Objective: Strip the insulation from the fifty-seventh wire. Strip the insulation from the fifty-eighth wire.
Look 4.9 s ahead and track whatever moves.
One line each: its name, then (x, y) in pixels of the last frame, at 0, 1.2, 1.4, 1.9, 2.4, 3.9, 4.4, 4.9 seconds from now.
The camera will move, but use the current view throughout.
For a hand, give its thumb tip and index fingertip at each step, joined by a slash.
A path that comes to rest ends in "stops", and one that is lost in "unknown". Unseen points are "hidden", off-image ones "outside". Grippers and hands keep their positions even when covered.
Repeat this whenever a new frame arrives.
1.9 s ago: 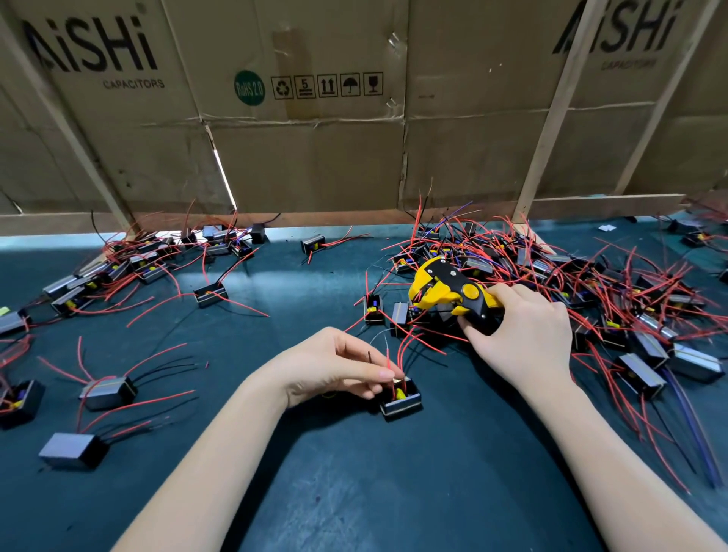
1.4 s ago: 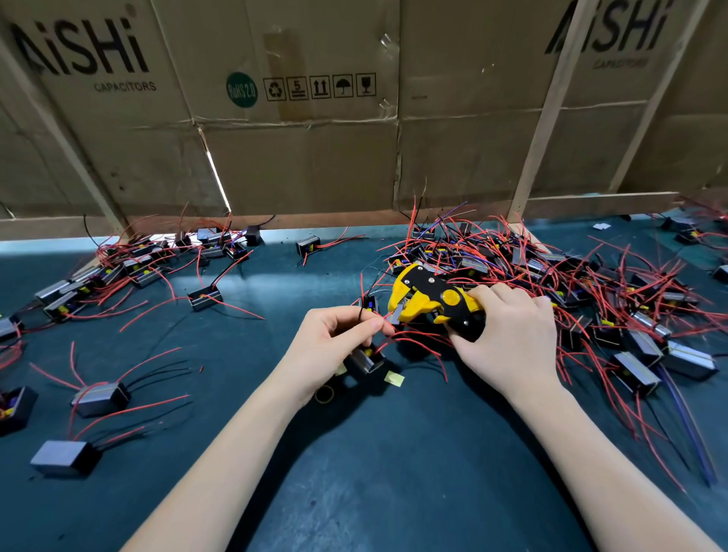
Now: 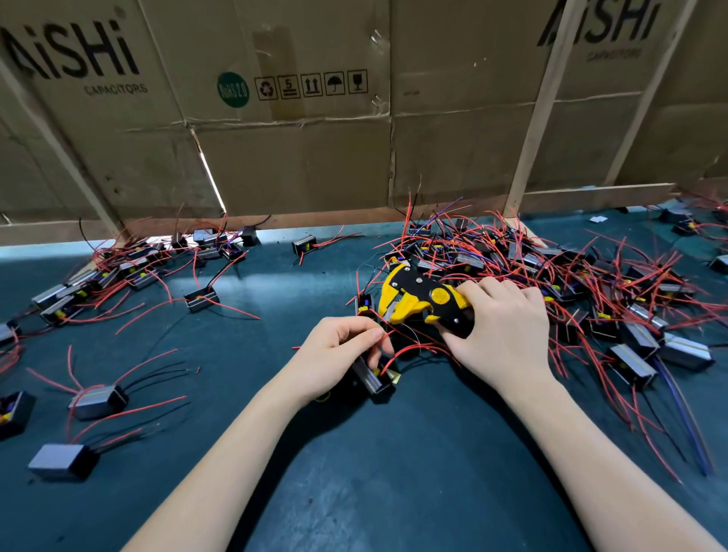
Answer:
yellow and black wire stripper: (422, 298) (417, 301) (416, 301) (431, 288) (481, 250) (463, 261) (458, 267) (457, 268)
black capacitor with red wires: (373, 379) (378, 375) (376, 377) (369, 372) (457, 333) stops
black capacitor with red wires: (201, 299) (201, 299) (201, 299) (201, 299) (201, 299) (220, 288) (219, 296) (222, 294)
left hand: (380, 328)/(389, 355) (373, 321)/(383, 351) (374, 322)/(383, 353) (370, 323)/(377, 349) (420, 365)/(427, 296) (226, 288)/(231, 286) (224, 308)/(214, 297) (225, 292)/(224, 283)
right hand: (441, 321)/(466, 301) (439, 328)/(463, 309) (436, 327)/(463, 316) (441, 312)/(474, 302) (475, 280)/(505, 273) (467, 288)/(494, 277) (464, 293)/(490, 279) (462, 295)/(489, 282)

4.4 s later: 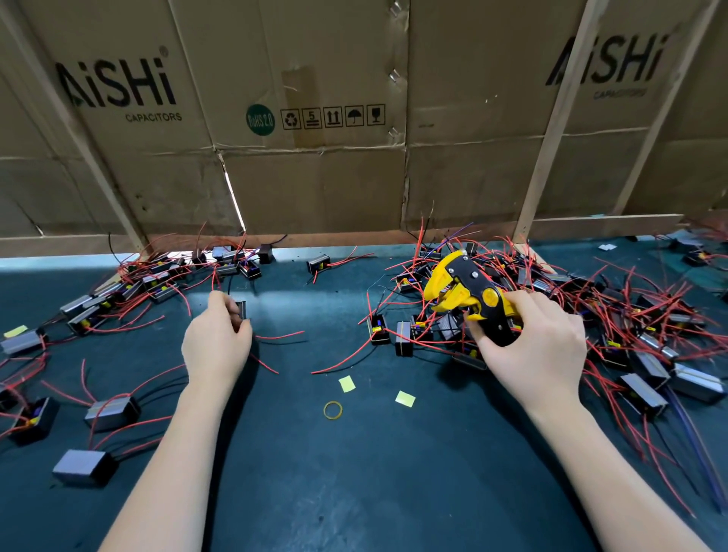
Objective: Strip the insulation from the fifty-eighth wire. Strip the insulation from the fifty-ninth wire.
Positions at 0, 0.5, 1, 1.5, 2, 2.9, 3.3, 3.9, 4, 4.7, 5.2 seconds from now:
yellow and black wire stripper: (469, 291) (468, 292) (469, 291) (456, 303) (452, 309) (450, 316) (454, 308) (451, 315) (452, 314) (463, 306) (459, 309)
black capacitor with red wires: (238, 312) (241, 310) (368, 359) (388, 407) (379, 419) (373, 417) (371, 414) (370, 407) (369, 406) (445, 361) (445, 361)
left hand: (241, 323)/(232, 312) (243, 308)/(242, 298) (362, 325)/(358, 316) (403, 358)/(397, 382) (403, 366)/(391, 394) (396, 364)/(385, 389) (392, 362)/(381, 386) (388, 355)/(375, 378) (388, 355)/(376, 380) (360, 332)/(361, 298) (180, 351)/(155, 347)
right hand: (475, 317)/(501, 304) (473, 319)/(499, 307) (462, 319)/(485, 308) (463, 330)/(492, 311) (467, 333)/(495, 319) (468, 344)/(492, 330) (473, 334)/(499, 325) (471, 341)/(492, 322) (469, 341)/(493, 328) (470, 332)/(498, 320) (469, 336)/(495, 322)

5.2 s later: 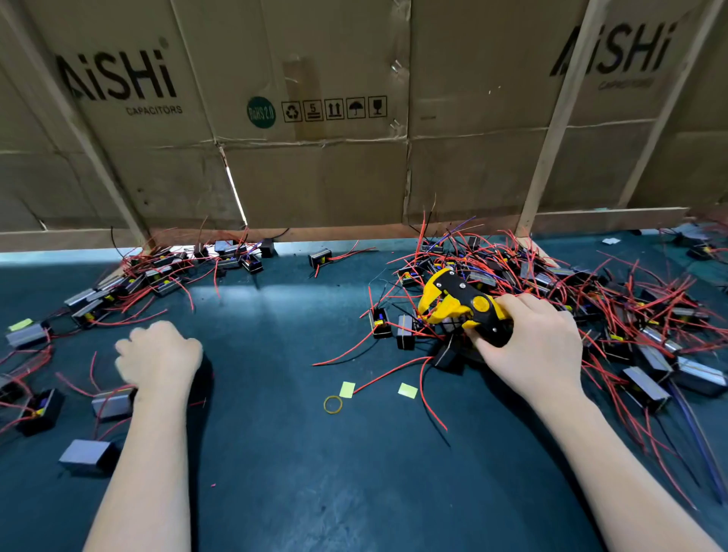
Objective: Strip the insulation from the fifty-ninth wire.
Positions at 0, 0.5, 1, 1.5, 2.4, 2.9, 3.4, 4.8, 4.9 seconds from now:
black capacitor with red wires: (167, 287) (224, 307) (289, 330) (351, 352) (355, 365) (342, 370) (358, 360) (246, 313) (254, 311)
left hand: (183, 344)/(158, 340) (234, 297)/(199, 275) (201, 305)/(205, 298) (325, 329)/(339, 339) (378, 359)/(379, 356) (358, 339)/(335, 345) (352, 343)/(349, 345) (235, 314)/(231, 304) (261, 307)/(257, 295)

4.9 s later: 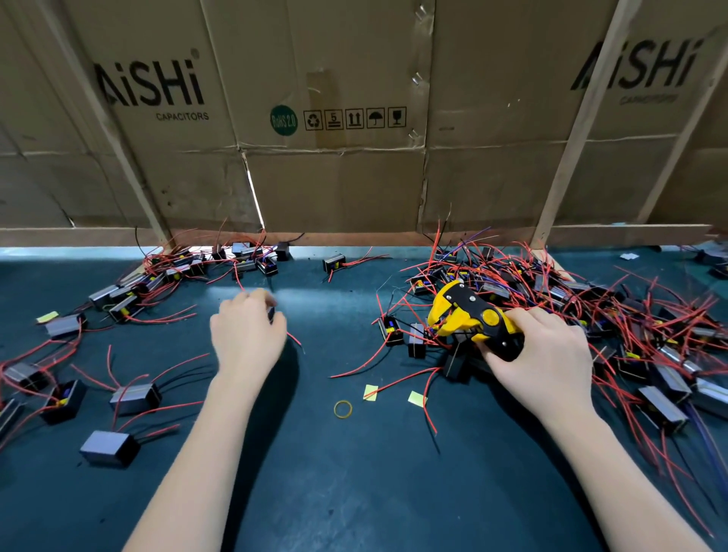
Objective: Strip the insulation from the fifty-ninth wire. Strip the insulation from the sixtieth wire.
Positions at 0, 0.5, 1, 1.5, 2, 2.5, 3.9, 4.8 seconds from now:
yellow and black wire stripper: (471, 315) (467, 318) (472, 314) (529, 282) (498, 295) (524, 286) (449, 321) (465, 309)
black capacitor with red wires: (333, 263) (335, 262) (323, 290) (307, 332) (360, 358) (378, 344) (385, 373) (387, 358)
left hand: (276, 310)/(272, 297) (341, 278)/(336, 272) (306, 298)/(323, 300) (305, 331)/(312, 328) (367, 342)/(368, 342) (384, 326)/(385, 329) (403, 351)/(404, 358) (390, 331)/(396, 339)
right hand: (483, 345)/(506, 327) (480, 351)/(501, 329) (483, 341)/(507, 326) (492, 305)/(474, 293) (473, 324)/(468, 335) (479, 311)/(485, 315) (472, 349)/(496, 328) (476, 337)/(509, 326)

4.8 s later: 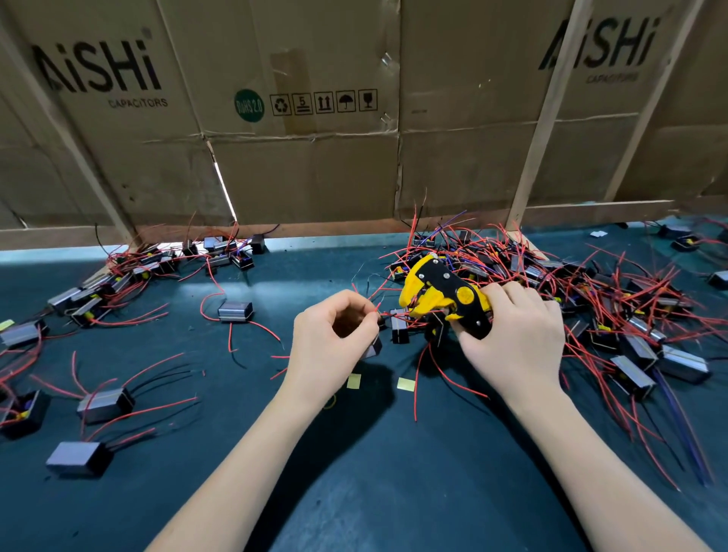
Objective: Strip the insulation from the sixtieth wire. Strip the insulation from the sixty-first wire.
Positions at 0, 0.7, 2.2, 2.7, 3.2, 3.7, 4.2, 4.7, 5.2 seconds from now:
yellow and black wire stripper: (444, 293) (432, 303) (451, 292) (449, 295) (455, 290) (455, 292) (460, 293) (450, 298) (454, 296)
black capacitor with red wires: (369, 346) (371, 349) (387, 312) stops
black capacitor with red and blue wires: (242, 259) (242, 259) (242, 259) (249, 258) (372, 341) (371, 345) (376, 355) (379, 359) (379, 375)
left hand: (370, 319)/(375, 326) (372, 320)/(377, 329) (243, 277)/(230, 250) (234, 267)/(249, 267) (390, 311)/(385, 335) (398, 350)/(401, 349) (392, 333)/(395, 340) (394, 337)/(396, 344) (394, 346)/(405, 343)
right hand: (456, 319)/(487, 306) (445, 331)/(474, 331) (463, 324)/(487, 312) (461, 320)/(485, 308) (465, 322)/(490, 311) (467, 321)/(494, 312) (479, 326)/(506, 309) (464, 324)/(491, 314) (467, 325)/(496, 318)

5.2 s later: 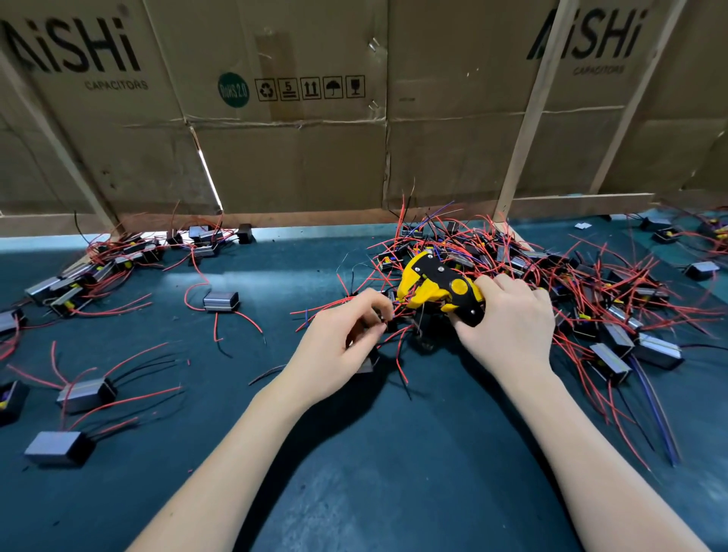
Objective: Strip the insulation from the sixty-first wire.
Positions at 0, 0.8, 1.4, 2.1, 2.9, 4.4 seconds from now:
yellow and black wire stripper: (440, 286) (441, 286) (446, 275) (433, 285) (462, 273) (429, 304)
black capacitor with red and blue wires: (364, 362) (346, 359) (352, 345) (353, 352) (349, 357) (337, 340)
left hand: (380, 335)/(390, 332) (382, 338)/(374, 360) (372, 309)/(360, 340) (378, 319)/(362, 342) (375, 326)/(359, 353) (337, 313)/(359, 309)
right hand: (452, 314)/(480, 307) (449, 309)/(477, 308) (455, 305)/(482, 290) (447, 312)/(472, 307) (462, 298)/(492, 302) (429, 333)/(457, 330)

